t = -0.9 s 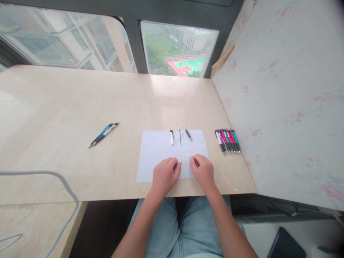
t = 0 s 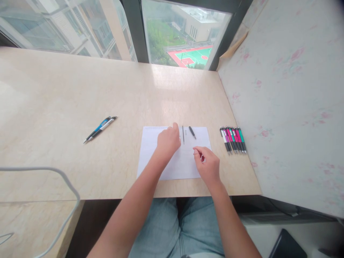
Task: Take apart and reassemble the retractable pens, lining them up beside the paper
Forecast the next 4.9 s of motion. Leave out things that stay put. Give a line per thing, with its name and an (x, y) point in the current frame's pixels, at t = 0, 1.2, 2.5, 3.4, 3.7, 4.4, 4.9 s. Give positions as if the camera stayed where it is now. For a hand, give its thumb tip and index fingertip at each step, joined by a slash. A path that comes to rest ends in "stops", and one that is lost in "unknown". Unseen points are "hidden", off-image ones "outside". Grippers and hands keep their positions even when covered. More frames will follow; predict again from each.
thin ink refill: (183, 135) (183, 135) (183, 135) (181, 135) (181, 140) (184, 144) (183, 145)
left hand: (174, 137)/(177, 131) (172, 141)/(170, 140) (167, 143)/(167, 140) (167, 141)/(167, 140) (167, 141)/(167, 140) (170, 143)/(170, 141) (171, 144)/(171, 142)
right hand: (198, 151)/(193, 150) (182, 140)/(183, 140) (187, 148)/(186, 148) (187, 144)/(187, 147) (188, 148)/(187, 145) (194, 147)/(194, 146) (191, 146)/(191, 148)

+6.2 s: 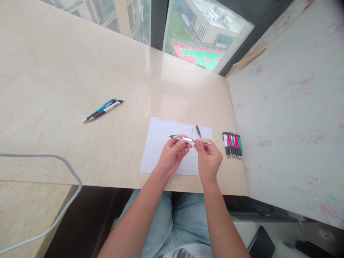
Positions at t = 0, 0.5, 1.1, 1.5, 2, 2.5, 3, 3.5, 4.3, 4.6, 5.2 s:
black pen grip with silver tip: (198, 131) (198, 131) (198, 131) (198, 131) (198, 131) (198, 131) (198, 131) (198, 131) (201, 133) (212, 143) (212, 143)
small metal spring: (192, 130) (192, 130) (201, 136) (208, 141) (205, 141) (201, 141) hidden hidden hidden hidden hidden
right hand: (197, 141)/(194, 145) (196, 140)/(196, 135) (194, 133)/(190, 131) (212, 141)/(212, 139) (209, 143)/(209, 140) (202, 143)/(202, 140) (197, 143)/(197, 141) (192, 145)/(192, 139) (205, 139)/(204, 138) (219, 148)/(218, 144) (219, 148)/(219, 144)

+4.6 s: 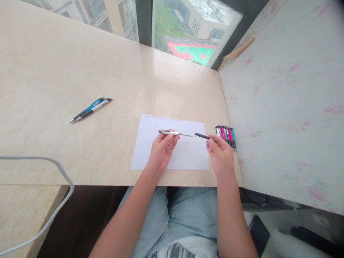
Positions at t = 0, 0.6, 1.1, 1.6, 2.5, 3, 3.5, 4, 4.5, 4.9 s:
white pen barrel with black clicker: (169, 133) (168, 133) (171, 134) (172, 135) (173, 136) (173, 136) (174, 136) (174, 136) (173, 137) (180, 133)
black pen grip with silver tip: (202, 136) (202, 137) (195, 137) (191, 138) (191, 140) (190, 141) (191, 140) (190, 140) (189, 144) (182, 155)
left hand: (174, 135)/(172, 132) (173, 135)/(172, 133) (177, 136)/(176, 133) (178, 137)/(177, 135) (179, 138)/(177, 136) (179, 139)/(177, 136) (180, 139)/(178, 136) (180, 139)/(178, 136) (181, 141)/(178, 138) (181, 139)/(183, 140)
right hand: (209, 141)/(208, 137) (209, 141)/(210, 137) (202, 141)/(202, 138) (198, 141)/(197, 138) (204, 136)/(197, 148) (196, 140)/(194, 147) (198, 139)/(193, 146) (195, 141)/(194, 147) (196, 141)/(195, 157) (188, 146)/(184, 156)

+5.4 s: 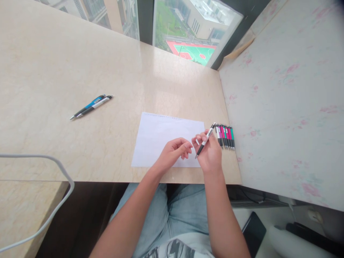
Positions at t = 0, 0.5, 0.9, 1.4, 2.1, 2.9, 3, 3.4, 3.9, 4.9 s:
white pen barrel with black clicker: (209, 133) (218, 138) (214, 135) (220, 144) (221, 143) (213, 129) (213, 129) (213, 129) (205, 119) (178, 116)
black pen grip with silver tip: (199, 150) (199, 155) (200, 153) (201, 150) (202, 149) (196, 132) (196, 132) (196, 133) (190, 112) hidden
left hand: (191, 143)/(191, 150) (190, 144)/(192, 147) (188, 143)/(190, 144) (188, 143)/(190, 143) (160, 134)/(163, 136) (165, 138)/(166, 140) stops
right hand: (210, 131)/(207, 135) (230, 132)/(218, 144) (221, 130)/(215, 133) (235, 134)/(224, 146) (235, 136)/(226, 146) (225, 121)/(218, 131) (225, 122)/(218, 130) (227, 121)/(218, 128) (210, 112)/(199, 116) (175, 104)/(175, 103)

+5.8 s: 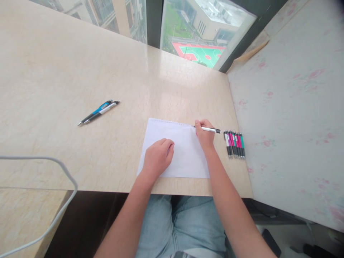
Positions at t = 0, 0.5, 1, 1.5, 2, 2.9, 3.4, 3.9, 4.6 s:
white pen barrel with black clicker: (211, 130) (209, 129) (209, 129) (220, 130) (220, 132) (220, 149) (220, 150) (222, 139) (224, 137)
black pen grip with silver tip: (196, 127) (196, 127) (196, 127) (204, 126) (213, 146) (216, 166) (222, 166) hidden hidden
right hand: (197, 120)/(199, 128) (196, 121)/(198, 129) (197, 121)/(199, 129) (206, 120)/(206, 128) (224, 129)/(216, 125) (224, 146)/(219, 142) (222, 154)/(221, 151) (222, 147)/(223, 145) (226, 149)/(227, 152)

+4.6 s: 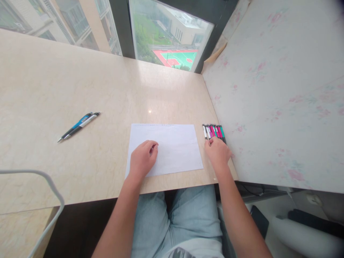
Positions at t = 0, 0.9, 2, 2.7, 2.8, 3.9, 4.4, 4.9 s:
white and black retractable pen: (82, 126) (82, 126) (82, 126) (86, 125) (88, 124) (147, 144) (170, 153) (171, 144)
left hand: (156, 148)/(158, 149) (144, 150)/(146, 148) (115, 153)/(116, 153) (89, 135)/(87, 127) (91, 134)/(88, 125) (146, 144)/(144, 141) (170, 156)/(166, 152) (166, 146)/(165, 144)
right hand: (208, 142)/(210, 144) (202, 156)/(200, 151) (208, 150)/(209, 145) (204, 152)/(201, 149) (205, 152)/(201, 149) (206, 150)/(202, 148) (188, 148)/(183, 148) (188, 139)/(181, 141)

